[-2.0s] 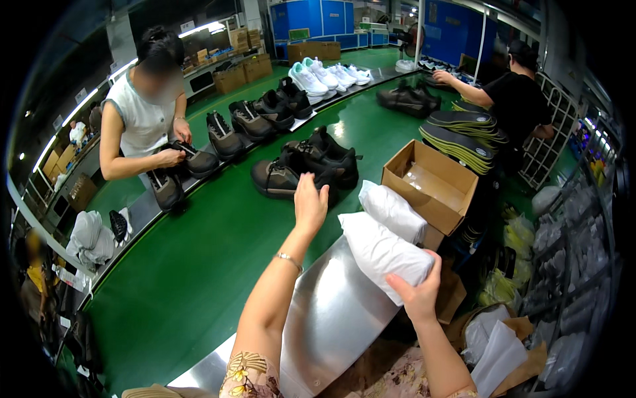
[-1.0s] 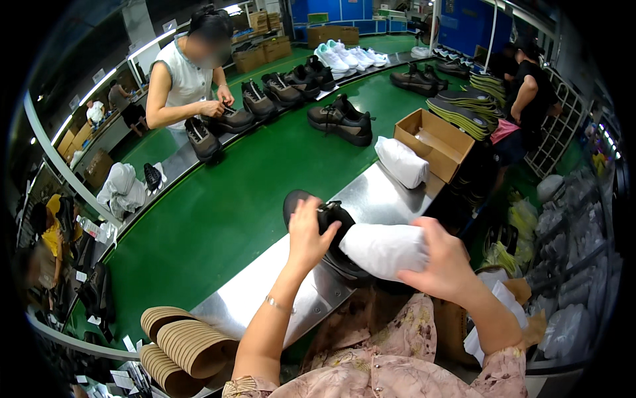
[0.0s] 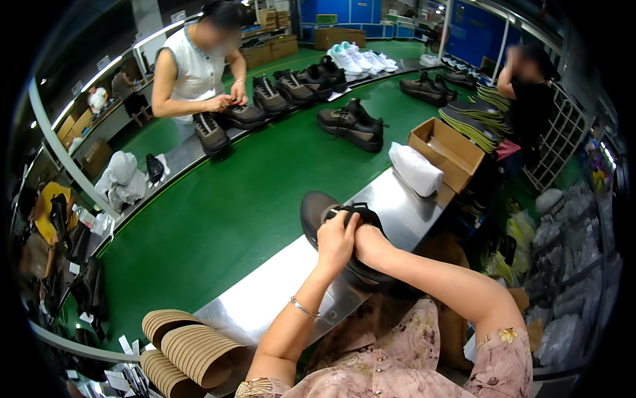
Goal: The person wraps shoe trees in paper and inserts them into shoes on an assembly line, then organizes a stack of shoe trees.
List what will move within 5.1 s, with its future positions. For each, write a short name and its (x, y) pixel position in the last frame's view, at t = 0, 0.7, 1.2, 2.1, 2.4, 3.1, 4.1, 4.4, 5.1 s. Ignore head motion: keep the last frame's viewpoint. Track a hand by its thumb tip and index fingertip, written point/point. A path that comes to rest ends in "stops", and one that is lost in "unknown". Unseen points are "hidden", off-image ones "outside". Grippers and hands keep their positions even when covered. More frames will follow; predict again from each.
black and brown shoe: (343, 229) (348, 236) (275, 179) (272, 176) (273, 177) (254, 172) stops
paper-wrapped shoe tree: hidden hidden (119, 154) (115, 161) (108, 159) (129, 144) (338, 183) (336, 173) (369, 134)
paper-wrapped shoe tree: hidden hidden hidden hidden hidden hidden (363, 185) (372, 227) (378, 242)
left hand: (354, 215)/(350, 217) (353, 199)/(347, 203) (248, 143)/(237, 138) (116, 177)/(106, 184) (106, 177)/(99, 184) (129, 190)/(135, 189) (320, 227)/(325, 227) (319, 222)/(308, 228) (341, 154)/(331, 164)
right hand: (353, 242)/(356, 232) (383, 282)/(382, 256) (289, 210)/(292, 197) (304, 214)/(300, 199) (303, 214)/(300, 200) (285, 201)/(283, 184) (374, 197)/(366, 203) (385, 224)/(381, 230) (380, 163)/(369, 169)

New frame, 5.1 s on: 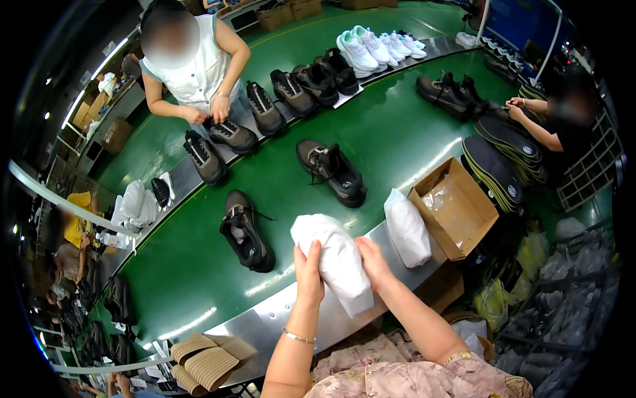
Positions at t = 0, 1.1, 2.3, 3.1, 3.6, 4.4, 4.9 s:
black and brown shoe: (245, 231) (245, 231) (245, 231) (245, 231) (244, 227) (317, 177) (319, 174)
black and brown shoe: (331, 172) (322, 172) (317, 171) (315, 177) (349, 165) (359, 150) (359, 150)
paper-wrapped shoe tree: (331, 254) (362, 180) (321, 168) hidden hidden hidden hidden
left hand: (313, 243)/(309, 236) (332, 184)/(313, 182) (319, 161)/(323, 157) (291, 186)/(275, 166) (271, 241)/(266, 228) (350, 192)/(348, 187) (344, 367)/(333, 368)
right hand: (362, 237)/(351, 239) (377, 209)/(396, 188) (332, 185)/(335, 173) (328, 206)/(329, 191) (366, 197)/(368, 191) (386, 235)/(381, 231) (358, 300)/(354, 296)

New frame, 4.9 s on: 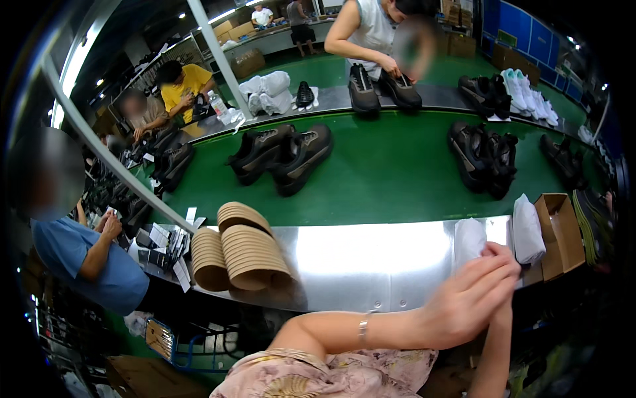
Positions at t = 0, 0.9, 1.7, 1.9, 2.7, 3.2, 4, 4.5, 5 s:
brown cardboard shoe tree: hidden hidden hidden hidden hidden (212, 270) (370, 371) (417, 370) (425, 358)
left hand: (493, 294)/(508, 266) (234, 253)/(230, 236) (250, 258)/(257, 245) (251, 257)/(256, 244) (195, 252)/(193, 236) (213, 258)/(216, 239) (370, 336)/(383, 336) (431, 347)/(428, 358) (440, 337)/(435, 348)
right hand: (489, 254)/(489, 246) (269, 273)/(256, 255) (262, 273)/(263, 269) (270, 284)/(273, 280) (230, 300)/(220, 286) (218, 276)/(216, 274) (407, 354)/(412, 348) outside outside

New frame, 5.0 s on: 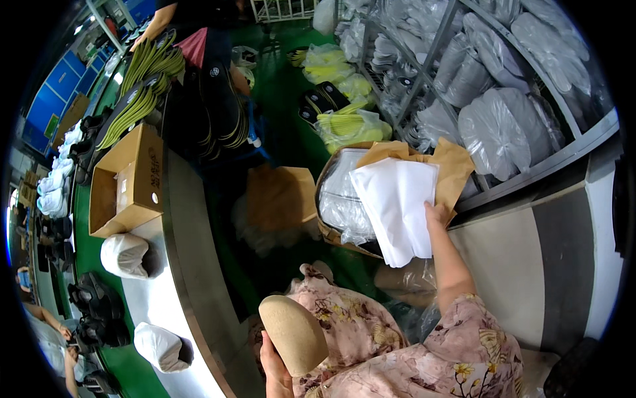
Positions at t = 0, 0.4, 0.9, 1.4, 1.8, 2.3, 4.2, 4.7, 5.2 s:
brown cardboard shoe tree: (293, 334) (292, 332) (291, 329) (289, 326) (292, 313) (264, 305) (202, 366) (200, 380) (200, 391)
white paper sheet: (397, 207) (401, 205) (397, 210) (394, 207) (400, 209) (305, 362) outside outside outside
right hand: (430, 203)/(439, 206) (400, 215)/(402, 214) (423, 196)/(424, 196) (421, 197)/(424, 193) (409, 218)/(413, 216) (278, 312)/(292, 304) (208, 380)/(193, 341) (228, 372)/(215, 368) (215, 378)/(219, 363)

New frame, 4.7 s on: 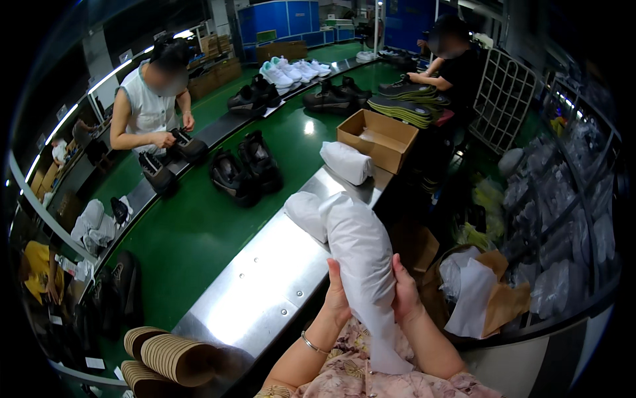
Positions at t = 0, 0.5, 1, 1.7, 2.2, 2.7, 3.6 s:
brown cardboard shoe tree: (358, 249) (341, 256) (319, 244) (311, 245) (309, 258) (310, 258) (311, 218)
white paper sheet: (362, 264) (347, 268) (319, 244) (311, 245) (309, 258) (310, 258) (311, 218)
left hand: (326, 259)/(369, 250) (335, 278)/(351, 253) (316, 255)/(329, 237) (324, 266)/(326, 241) (306, 282)/(336, 248) (314, 273)/(312, 253) (282, 201)/(281, 206)
right hand: (394, 255)/(371, 253) (376, 254)/(358, 260) (351, 277)/(363, 252) (358, 270)/(360, 266) (370, 267)/(341, 255) (325, 293)/(347, 259) (314, 240)/(329, 213)

